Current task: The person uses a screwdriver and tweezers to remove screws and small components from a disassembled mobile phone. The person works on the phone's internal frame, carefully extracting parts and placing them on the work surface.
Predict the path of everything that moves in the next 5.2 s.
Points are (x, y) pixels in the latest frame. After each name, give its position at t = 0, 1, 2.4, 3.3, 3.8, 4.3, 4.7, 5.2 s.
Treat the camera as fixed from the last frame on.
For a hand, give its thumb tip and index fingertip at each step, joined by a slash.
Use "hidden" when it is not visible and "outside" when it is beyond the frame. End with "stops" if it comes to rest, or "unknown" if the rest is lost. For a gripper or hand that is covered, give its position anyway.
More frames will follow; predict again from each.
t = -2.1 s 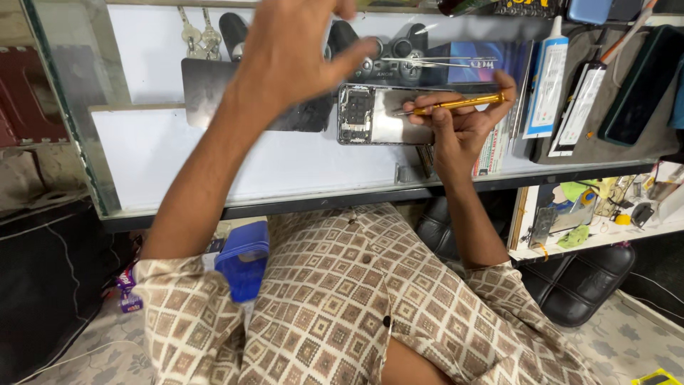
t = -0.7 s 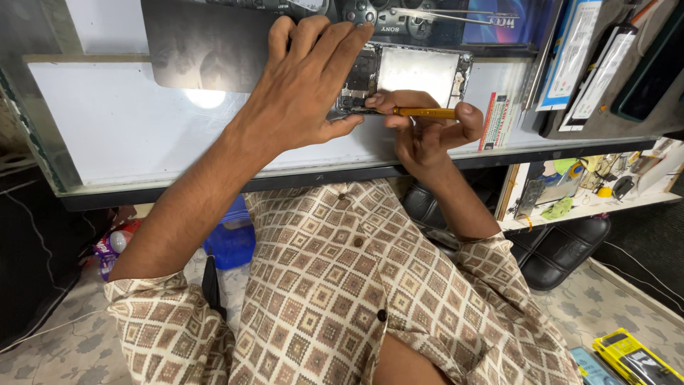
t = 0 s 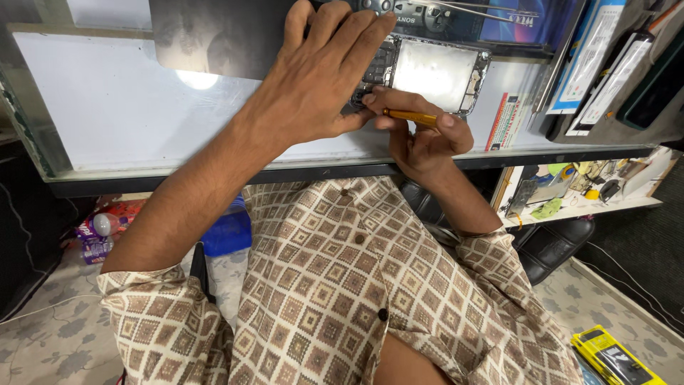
gold precision screwdriver: (407, 115) hidden hidden (387, 118) (387, 107) (393, 113) (406, 121) (492, 77)
left hand: (365, 113)/(377, 23) (373, 115)/(375, 24) (376, 117)/(383, 19) (376, 114)/(389, 12) (381, 113)/(390, 12) (380, 116)/(386, 16) (377, 113)/(386, 16) (343, 116)/(344, 108)
right hand: (402, 118)/(434, 114) (404, 131)/(378, 118) (391, 137)/(373, 126) (400, 123)/(375, 113) (399, 130)/(387, 106) (401, 125)/(394, 119) (418, 137)/(419, 137) (493, 95)/(505, 75)

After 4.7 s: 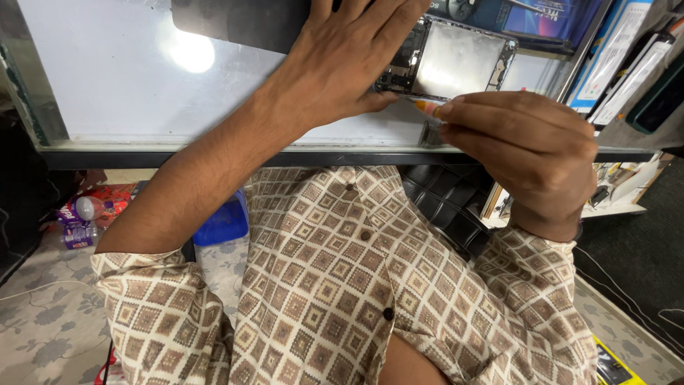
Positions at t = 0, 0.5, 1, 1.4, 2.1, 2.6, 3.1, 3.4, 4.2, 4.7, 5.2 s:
gold precision screwdriver: (436, 109) (520, 70) (490, 51) (490, 52) (485, 51) (527, 97) (482, 79) (488, 81) (508, 87) (494, 85) (484, 78)
disassembled phone frame: (448, 59) (442, 66) (438, 62) (437, 62) (429, 63) (444, 64) stops
left hand: (395, 101)/outside (364, 101)/(366, 93) (365, 78)/(350, 108) (363, 76)/(349, 105) (338, 101)/(340, 99) (369, 122)/(367, 119) (380, 112)/(370, 116) (387, 122)/(376, 121) (395, 108)/(390, 114) (374, 105)/(374, 119) (376, 94)/(372, 103)
right hand: (447, 126)/(448, 127) (519, 89)/(534, 70) (495, 71)/(504, 42) (495, 71)/(504, 43) (488, 72)/(500, 44) (468, 138)/(467, 133) (394, 126)/(441, 125) (392, 129)/(437, 126) (407, 118)/(451, 125) (399, 117)/(443, 125) (392, 114)/(438, 119)

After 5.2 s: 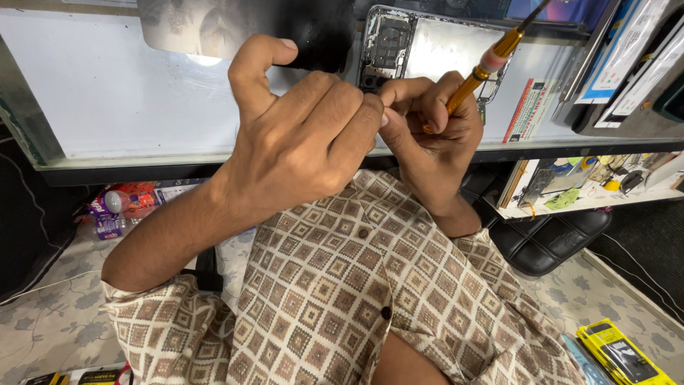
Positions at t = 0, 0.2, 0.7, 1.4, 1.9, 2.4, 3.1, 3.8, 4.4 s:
gold precision screwdriver: (481, 73) (483, 66) (494, 55) (488, 54) (491, 47) (505, 63) (519, 77) (499, 54) (522, 80)
tiny metal phone component: hidden hidden (380, 103) hidden hidden (379, 121) hidden hidden (385, 122)
left hand: (361, 94)/(358, 104) (364, 91)/(361, 98) (359, 85)/(366, 97) (352, 93)/(348, 113) (368, 94)/(369, 99) (375, 112)/(368, 118) (386, 118)/(388, 106) (401, 109)/(389, 99) (388, 108)/(379, 109)
right hand: (384, 113)/(432, 118) (384, 111)/(431, 115) (387, 103)/(435, 106) (388, 104)/(436, 109) (385, 106)/(436, 111) (389, 121)/(440, 115) (400, 113)/(452, 123) (389, 118)/(442, 117) (392, 119)/(448, 126)

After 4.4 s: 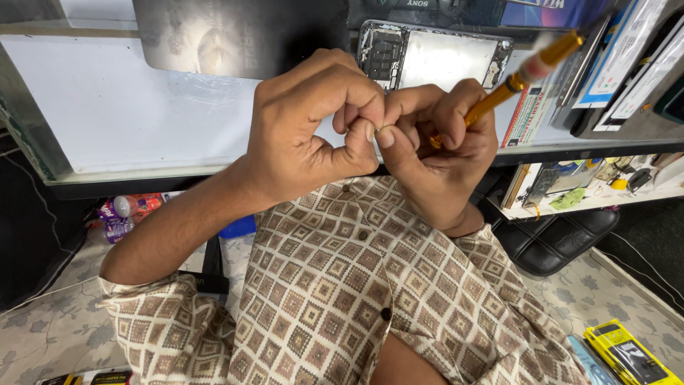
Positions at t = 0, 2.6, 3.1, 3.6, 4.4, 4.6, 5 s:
gold precision screwdriver: (513, 86) (501, 93) (503, 107) (541, 110) (538, 95) (544, 87) (523, 52)
disassembled phone frame: (433, 63) (433, 63) (433, 63) (433, 63) (427, 78) (414, 84) (404, 93)
black rounded sheet: (240, 34) (240, 34) (240, 34) (240, 34) (240, 26) (225, 32) (218, 25)
right hand: (385, 127)/(441, 132) (514, 110)/(523, 100) (515, 116)/(531, 109) (571, 113)/(620, 96) (531, 94)/(605, 94) (527, 80)/(624, 81) (503, 40)/(572, 41)

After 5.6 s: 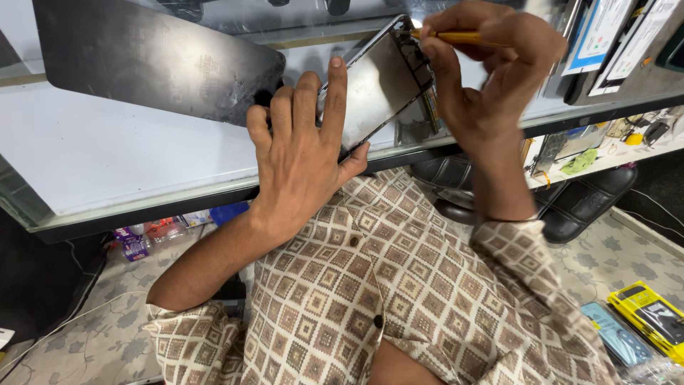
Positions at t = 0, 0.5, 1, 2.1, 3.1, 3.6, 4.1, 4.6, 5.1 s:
gold precision screwdriver: (454, 37) (411, 39) (419, 40) (421, 35) (444, 35) (472, 26) (491, 48) (483, 20) (465, 18)
left hand: (366, 147)/(333, 67) (368, 147)/(337, 65) (368, 148)/(339, 68) (368, 147)/(337, 68) (376, 69)/(366, 12) unknown
right hand: (427, 32)/(479, 22) (436, 55)/(437, 47) (463, 64)/(429, 48) (452, 63)/(440, 32) (470, 50)/(463, 38) (486, 38)/(486, 31) (491, 55)/(496, 43) (488, 37)/(486, 18) (475, 40)/(478, 22)

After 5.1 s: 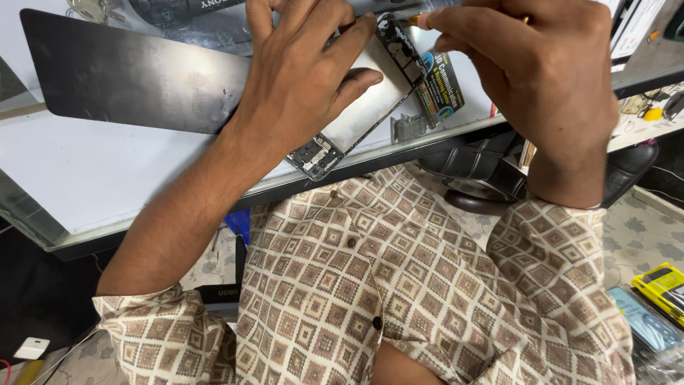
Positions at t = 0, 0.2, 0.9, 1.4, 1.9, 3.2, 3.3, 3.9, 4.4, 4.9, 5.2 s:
gold precision screwdriver: (430, 20) (423, 20) (438, 19) (432, 18) (438, 22) (487, 76) (483, 78) (478, 82) (473, 71) (439, 46) (424, 43)
disassembled phone frame: (351, 97) (350, 97) (350, 100) (349, 99) (348, 100) (334, 108) (334, 108) (334, 108) (339, 104) (344, 99) (344, 97)
left hand: (372, 83)/(360, 30) (370, 81)/(362, 29) (372, 84)/(363, 30) (370, 83)/(361, 30) (370, 78)/(362, 15) (364, 10)/(362, 17) (369, 6)/(365, 10) unknown
right hand: (444, 42)/(443, 24) (444, 47)/(456, 20) (464, 42)/(454, 4) (456, 51)/(445, 11) (461, 44)/(455, 31) (488, 85)/(505, 79) (486, 85)/(502, 79) (479, 86)/(492, 81) (475, 76)/(485, 72) (449, 47)/(449, 46) (437, 62)/(446, 49)

